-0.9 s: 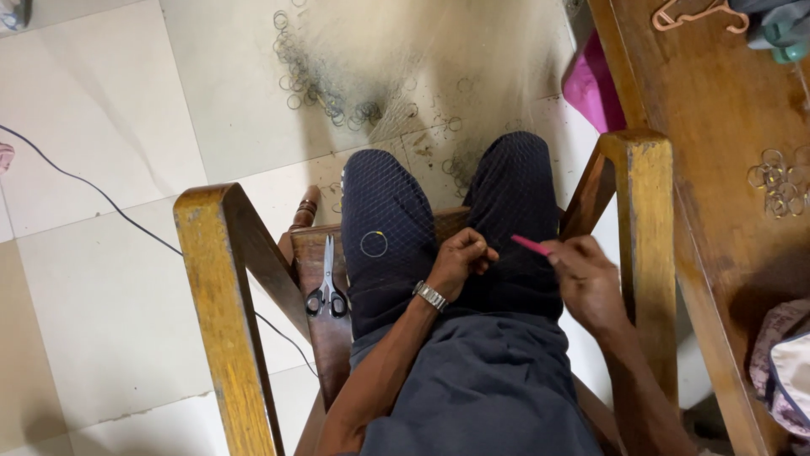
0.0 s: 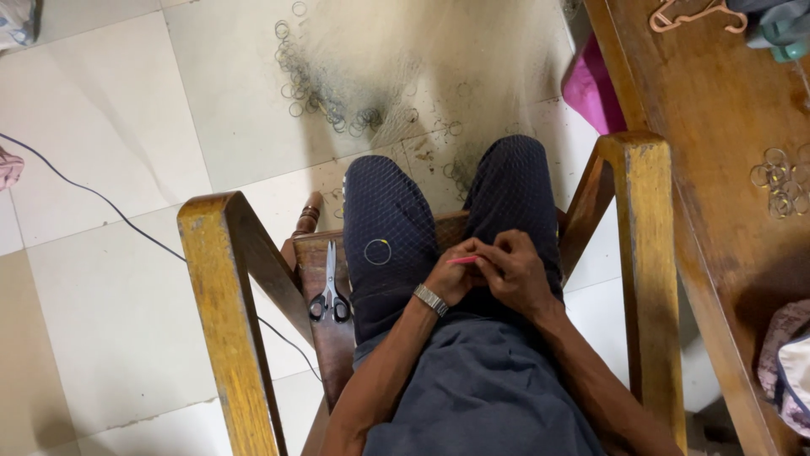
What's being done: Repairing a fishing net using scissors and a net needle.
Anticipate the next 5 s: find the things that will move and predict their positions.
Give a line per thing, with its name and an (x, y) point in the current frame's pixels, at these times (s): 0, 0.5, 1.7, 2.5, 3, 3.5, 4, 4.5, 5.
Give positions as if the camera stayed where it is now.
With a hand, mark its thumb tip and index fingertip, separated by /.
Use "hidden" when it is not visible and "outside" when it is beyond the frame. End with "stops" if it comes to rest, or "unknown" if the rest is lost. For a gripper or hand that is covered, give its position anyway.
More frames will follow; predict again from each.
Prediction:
pink net needle: (468, 260) (349, 326) (337, 244) (523, 236) (538, 237) (579, 248) (393, 283) (531, 245) (514, 271)
translucent fishing net with metal rings: (411, 73) (424, 70) (436, 67) (430, 72) (442, 72) (436, 74) (446, 76) (428, 73) (428, 76)
left hand: (484, 255)/(487, 253) (492, 257)/(492, 257) (503, 265)/(505, 266) (494, 255)/(497, 255) (494, 257)/(495, 258) (493, 262)/(494, 263) (496, 267)/(493, 270) (490, 263)/(492, 264) (490, 260)/(493, 260)
right hand: (478, 258)/(477, 252) (381, 308)/(362, 308) (357, 244)/(347, 241) (533, 237)/(530, 236) (552, 243)/(548, 239) (580, 246)/(575, 239) (421, 283)/(411, 272) (545, 250)/(541, 247) (529, 282)/(526, 276)

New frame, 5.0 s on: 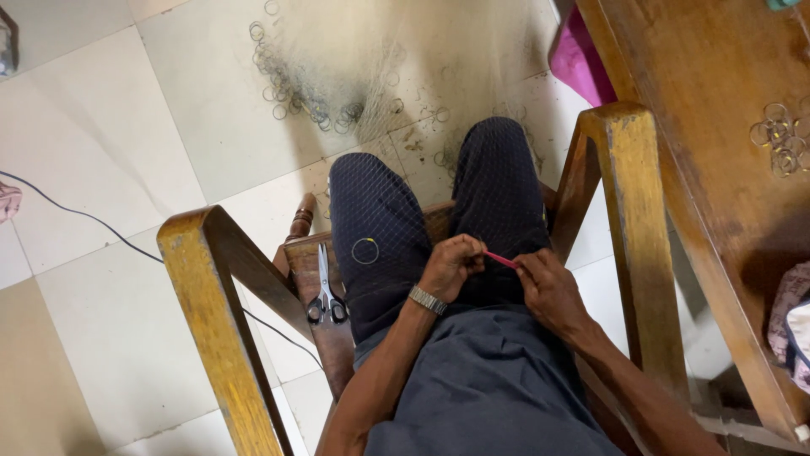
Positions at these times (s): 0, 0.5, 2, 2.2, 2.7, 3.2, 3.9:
pink net needle: (502, 260) (502, 263) (577, 284) (599, 250) (572, 275) (323, 327) (308, 289)
translucent fishing net with metal rings: (395, 67) (398, 66) (395, 73) (394, 74) (391, 75) (397, 71) (381, 84)
right hand: (518, 269)/(515, 263) (516, 270)/(510, 265) (625, 304)/(599, 294) (643, 283)/(620, 264) (599, 281)/(576, 273) (365, 313)/(335, 310) (348, 281)/(329, 277)

